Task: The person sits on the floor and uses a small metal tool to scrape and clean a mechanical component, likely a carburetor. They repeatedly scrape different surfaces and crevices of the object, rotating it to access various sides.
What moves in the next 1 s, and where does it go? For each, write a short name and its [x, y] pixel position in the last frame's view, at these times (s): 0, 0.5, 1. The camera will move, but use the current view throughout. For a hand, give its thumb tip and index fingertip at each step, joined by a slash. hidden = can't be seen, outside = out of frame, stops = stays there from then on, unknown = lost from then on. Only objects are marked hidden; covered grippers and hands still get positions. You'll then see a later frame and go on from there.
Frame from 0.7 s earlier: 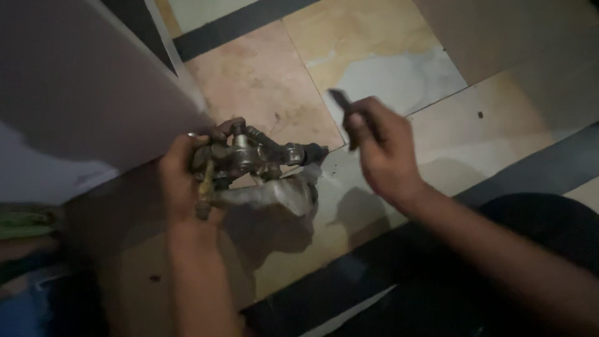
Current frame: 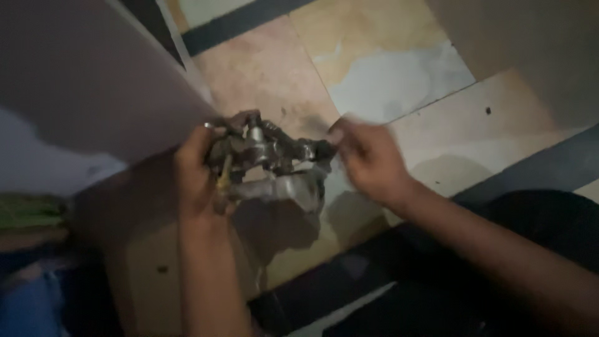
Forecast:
small flat metal scraper: [331, 131] [334, 155] [332, 136]
right hand: [339, 150]/[333, 146] [337, 166]/[334, 160] [353, 150]/[318, 136]

